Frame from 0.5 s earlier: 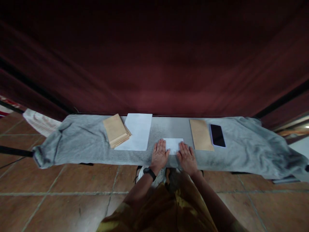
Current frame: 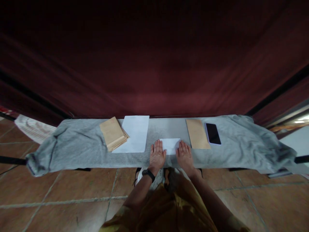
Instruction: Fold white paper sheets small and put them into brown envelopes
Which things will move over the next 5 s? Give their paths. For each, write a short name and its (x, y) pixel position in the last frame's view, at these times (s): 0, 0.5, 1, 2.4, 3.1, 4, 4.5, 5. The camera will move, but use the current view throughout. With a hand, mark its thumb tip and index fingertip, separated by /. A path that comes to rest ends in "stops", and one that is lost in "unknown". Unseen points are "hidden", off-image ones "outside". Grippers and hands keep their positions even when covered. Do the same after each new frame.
brown envelope: (112, 131) (112, 131) (112, 131) (133, 145) (150, 162) (160, 181) (165, 181) (154, 170)
left hand: (164, 151)/(162, 141) (164, 151)/(162, 141) (162, 154)/(160, 145) (143, 158)/(146, 157) (159, 173)/(162, 152) (169, 194)/(176, 179) (160, 193)/(170, 177) (153, 178)/(156, 160)
right hand: (178, 151)/(179, 142) (169, 150)/(170, 142) (170, 150)/(173, 141) (167, 151)/(167, 143) (169, 160)/(166, 161) unknown

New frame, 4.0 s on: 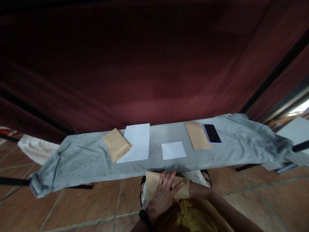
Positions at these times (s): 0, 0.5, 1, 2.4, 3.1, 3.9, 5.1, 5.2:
folded white paper sheet: (173, 150) (173, 150) (173, 150) (178, 145) (178, 145) (175, 155) (177, 155) (178, 155)
brown envelope: (167, 186) (171, 184) (159, 175) (150, 169) (154, 169) (158, 167) (164, 164) (165, 164)
left hand: (178, 200)/(182, 182) (168, 199)/(176, 180) (160, 184)/(161, 165) (151, 179)/(146, 161) (152, 181)/(150, 161) (157, 178)/(155, 158) (162, 175)/(164, 156) (162, 175)/(165, 156)

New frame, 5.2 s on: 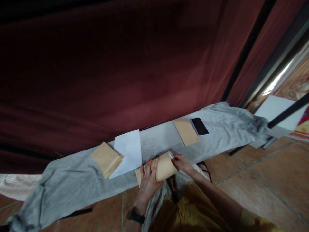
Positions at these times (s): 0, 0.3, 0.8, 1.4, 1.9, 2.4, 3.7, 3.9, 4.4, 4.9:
brown envelope: (158, 169) (158, 165) (157, 152) (163, 145) (160, 146) stops
left hand: (158, 180)/(157, 160) (160, 176)/(155, 159) (167, 162)/(165, 162) (163, 155)/(162, 153) (158, 157)/(155, 155) (167, 138)/(166, 133) (167, 162)/(170, 157) (165, 163)/(168, 159) (165, 161)/(167, 158) (165, 161)/(167, 159)
right hand: (171, 161)/(171, 163) (171, 158)/(173, 161) (172, 154)/(170, 155) (175, 152)/(175, 154) (173, 158)/(167, 157) (171, 159)/(166, 155) (167, 151)/(162, 148) (165, 145)/(161, 140) (165, 146)/(161, 139) (170, 155)/(164, 152)

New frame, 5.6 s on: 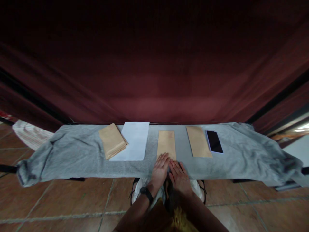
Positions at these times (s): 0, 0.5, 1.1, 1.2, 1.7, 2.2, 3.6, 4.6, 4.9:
brown envelope: (167, 147) (167, 147) (167, 147) (167, 147) (166, 147) (167, 147) (172, 149) stops
left hand: (166, 167)/(171, 159) (168, 169)/(165, 157) (175, 144)/(174, 135) (175, 142)/(175, 134) (174, 156)/(176, 149) (162, 163)/(161, 154) (165, 162)/(164, 154) (177, 143)/(176, 135) (177, 149)/(178, 140)
right hand: (171, 174)/(168, 164) (172, 174)/(169, 164) (172, 174)/(169, 162) (172, 173)/(169, 162) (172, 174)/(169, 165) (172, 173)/(169, 163) (176, 165)/(172, 167) (174, 172)/(173, 161) (175, 173)/(173, 162)

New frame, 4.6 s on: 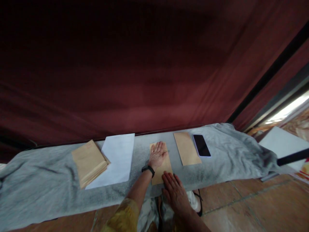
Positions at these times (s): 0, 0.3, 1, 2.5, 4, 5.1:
left hand: (166, 153)/(165, 144) (167, 160)/(166, 150) (167, 178)/(168, 166) (163, 200)/(161, 182) (170, 164)/(167, 154) (168, 190)/(167, 175)
right hand: (165, 189)/(162, 176) (165, 189)/(162, 177) (169, 190)/(163, 180) (158, 162)/(157, 153) (168, 178)/(166, 168) (169, 180)/(166, 167)

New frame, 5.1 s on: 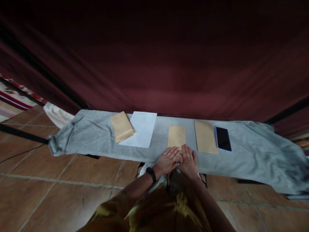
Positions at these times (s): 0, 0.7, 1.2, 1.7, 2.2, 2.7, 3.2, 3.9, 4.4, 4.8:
left hand: (179, 164)/(181, 153) (179, 170)/(180, 155) (175, 171)/(175, 154) (171, 168)/(173, 154) (176, 157)/(178, 146) (184, 140)/(184, 132) (183, 144)/(184, 136) (176, 167)/(180, 157) (175, 170)/(178, 159) (174, 171)/(177, 158)
right hand: (182, 157)/(181, 147) (180, 164)/(180, 154) (183, 164)/(184, 154) (174, 160)/(174, 151) (178, 159)/(179, 151) (177, 159)/(179, 150) (177, 159)/(178, 151) (181, 163)/(182, 152) (186, 163)/(187, 154) (185, 158)/(185, 156)

